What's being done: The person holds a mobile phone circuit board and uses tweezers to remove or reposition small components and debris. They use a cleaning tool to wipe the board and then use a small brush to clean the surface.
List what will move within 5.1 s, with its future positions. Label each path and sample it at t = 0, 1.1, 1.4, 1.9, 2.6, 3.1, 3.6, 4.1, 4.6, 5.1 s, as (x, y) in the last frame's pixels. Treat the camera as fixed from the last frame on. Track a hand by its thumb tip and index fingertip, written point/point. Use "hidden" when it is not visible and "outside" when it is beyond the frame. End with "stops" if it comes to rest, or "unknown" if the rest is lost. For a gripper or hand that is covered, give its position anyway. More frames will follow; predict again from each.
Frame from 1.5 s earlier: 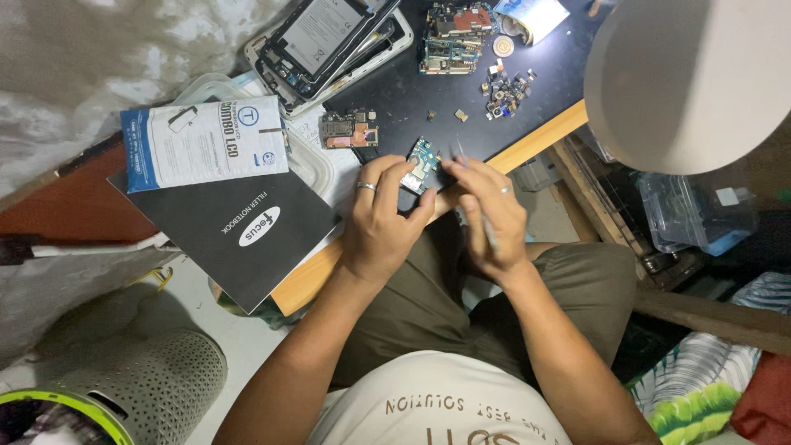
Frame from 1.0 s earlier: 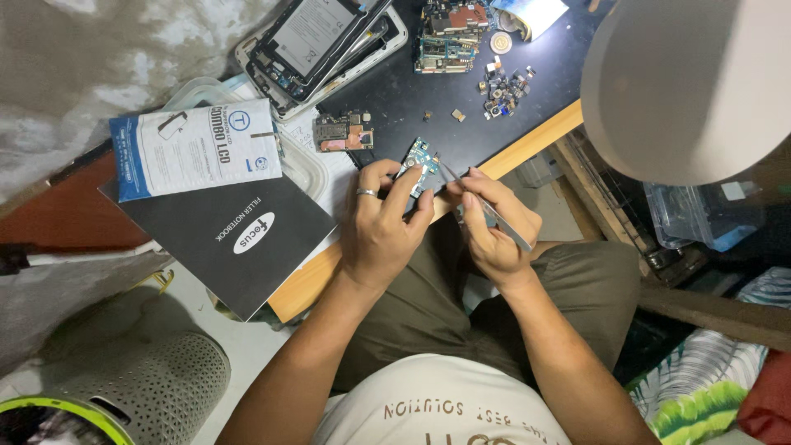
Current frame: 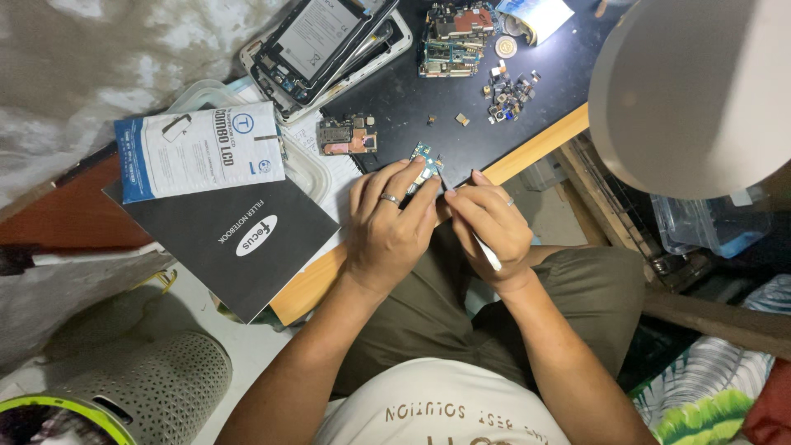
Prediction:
metal tweezers: (471, 226) (510, 179) (508, 179) (506, 178) (504, 176) (506, 191) (512, 187) (495, 195) (490, 196) (489, 198)
right hand: (449, 202)/(450, 192) (495, 169)/(491, 167) (488, 171)/(484, 167) (489, 171)/(483, 167) (492, 167)/(486, 166) (491, 183)/(487, 177) (489, 175)/(484, 170) (479, 188)/(473, 176) stops

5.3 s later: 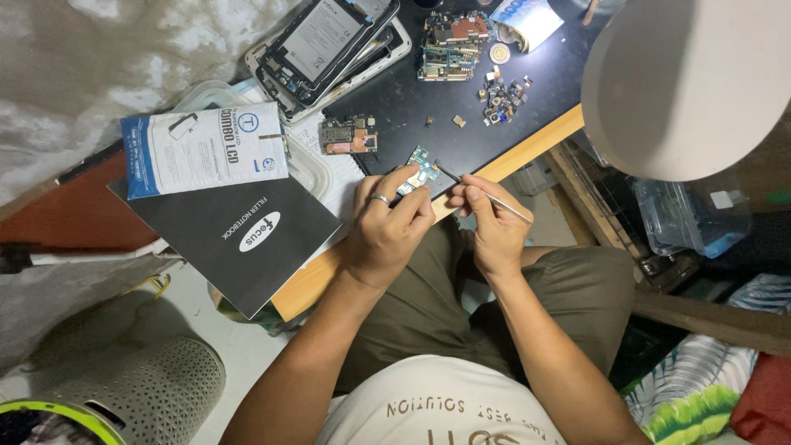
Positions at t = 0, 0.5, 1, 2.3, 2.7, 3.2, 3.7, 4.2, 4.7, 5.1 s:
small teal circuit board: (418, 171) (416, 171) (419, 173) (421, 175) (422, 177) (422, 177) (423, 179) (431, 179) (435, 164) (430, 173)
metal tweezers: (484, 194) (486, 191) (491, 190) (474, 154) (469, 152) (472, 151) (471, 115) hidden hidden hidden
tiny dark board component: (438, 162) (438, 162) (438, 162) (443, 168) hidden hidden hidden (444, 127) stops
left hand: (422, 195)/(424, 187) (421, 194)/(423, 192) (424, 195)/(429, 181) (420, 198)/(427, 187) (420, 199)/(427, 190) (420, 197)/(423, 194) (424, 199)/(415, 176) (421, 197)/(419, 172) (426, 196)/(389, 153) (408, 187)/(403, 158)
right hand: (472, 189)/(465, 177) (475, 187)/(467, 177) (482, 183)/(472, 174) (452, 177)/(450, 168) (449, 171)/(454, 170) (452, 168)/(456, 164) (452, 133)/(457, 127) (450, 167)/(448, 139) (468, 171)/(468, 164) (459, 190)/(454, 183)

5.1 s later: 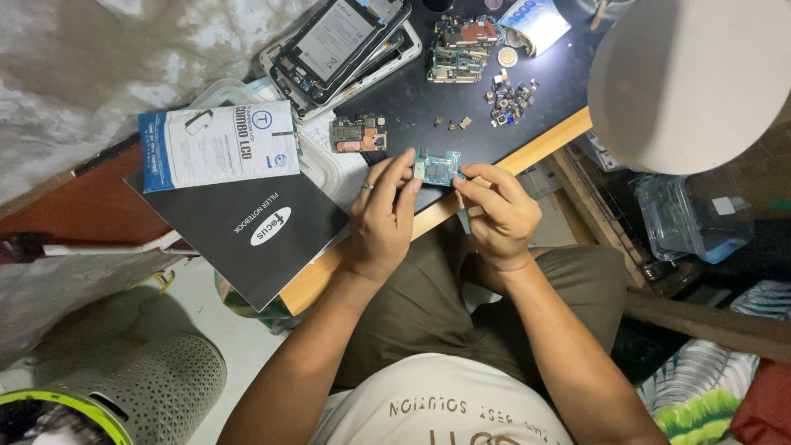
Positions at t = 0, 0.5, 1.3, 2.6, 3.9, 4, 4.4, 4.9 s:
small teal circuit board: (436, 168) (433, 170) (446, 69) (478, 46) (412, 77) stops
metal tweezers: hidden hidden hidden (549, 53) (447, 95) (449, 103) (526, 169) (520, 173)
circuit board with copper and silver shields: (358, 133) (358, 133) (358, 133) (358, 133) (354, 132) (355, 133) (376, 134) (433, 155)
left hand: (414, 182)/(411, 153) (411, 178)/(414, 155) (427, 185)/(417, 158) (435, 194)/(431, 173) (344, 150)/(347, 119) (346, 148)/(348, 117) (365, 153)/(365, 114) (434, 177)/(424, 156)
right hand: (464, 186)/(460, 179) (456, 189)/(457, 175) (480, 87)/(476, 75) (510, 63)/(505, 58) (439, 100)/(451, 90) (442, 104)/(451, 95) (511, 160)/(478, 175) (504, 174)/(501, 161)

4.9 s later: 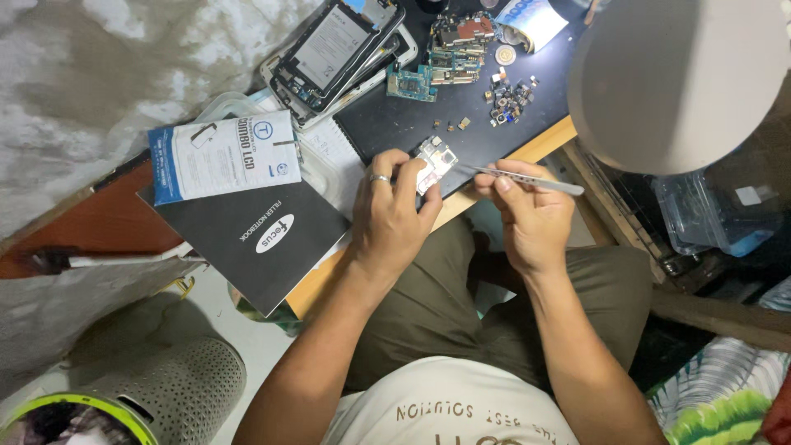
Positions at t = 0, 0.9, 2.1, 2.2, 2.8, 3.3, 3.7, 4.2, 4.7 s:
metal tweezers: (522, 178) (515, 199) (515, 199) (515, 199) (515, 198) (512, 192) (491, 200) (518, 210) (526, 209)
left hand: (433, 186)/(421, 166) (426, 188)/(427, 173) (427, 191)/(428, 181) (427, 191)/(428, 180) (427, 192)/(428, 182) (429, 189)/(417, 170) (426, 190)/(411, 165) (415, 188)/(412, 165) (408, 186)/(411, 166)
right hand: (505, 180)/(501, 167) (494, 193)/(495, 186) (493, 193)/(494, 187) (494, 194)/(494, 187) (495, 194)/(493, 187) (492, 184)/(487, 175) (463, 183)/(457, 175) (495, 195)/(491, 189) (503, 194)/(498, 186)

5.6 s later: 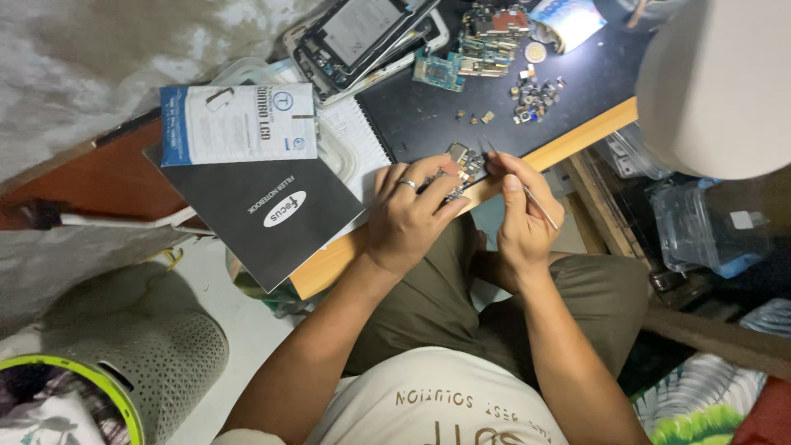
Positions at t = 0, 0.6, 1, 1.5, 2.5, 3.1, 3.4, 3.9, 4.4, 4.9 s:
metal tweezers: (524, 189) (490, 178) (518, 198) (489, 215) (490, 224) (490, 224) (488, 219) (491, 220) (498, 215) (502, 221)
left hand: (462, 202)/(456, 180) (464, 200)/(455, 172) (459, 196)/(454, 173) (455, 195)/(451, 170) (454, 197)/(452, 171) (452, 194)/(451, 170) (454, 196)/(453, 170) (457, 195)/(453, 166) (459, 195)/(453, 166) (460, 195)/(450, 152)
right hand: (511, 176)/(503, 156) (496, 173)/(488, 153) (499, 184)/(496, 171) (470, 194)/(471, 178) (466, 193)/(467, 179) (463, 193)/(468, 178) (465, 192)/(469, 176) (468, 187)/(471, 171) (472, 188)/(475, 173) (475, 189)/(479, 173)

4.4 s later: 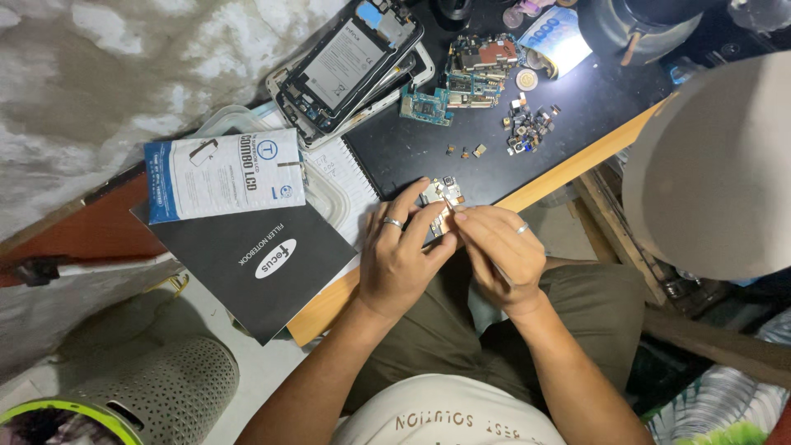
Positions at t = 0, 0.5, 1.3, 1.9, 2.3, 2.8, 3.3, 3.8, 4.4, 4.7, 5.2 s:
metal tweezers: (488, 256) (492, 263) (489, 268) (483, 270) (482, 272) (482, 273) (481, 274) (481, 275) (493, 279) stops
right hand: (461, 227)/(461, 214) (463, 228)/(466, 215) (458, 229)/(462, 220) (453, 231)/(458, 222) (455, 230)/(457, 223) (456, 231)/(458, 222) (455, 230)/(457, 221) (454, 232)/(457, 223) (467, 239)/(471, 229) (466, 238)/(469, 229) (464, 239)/(463, 228)

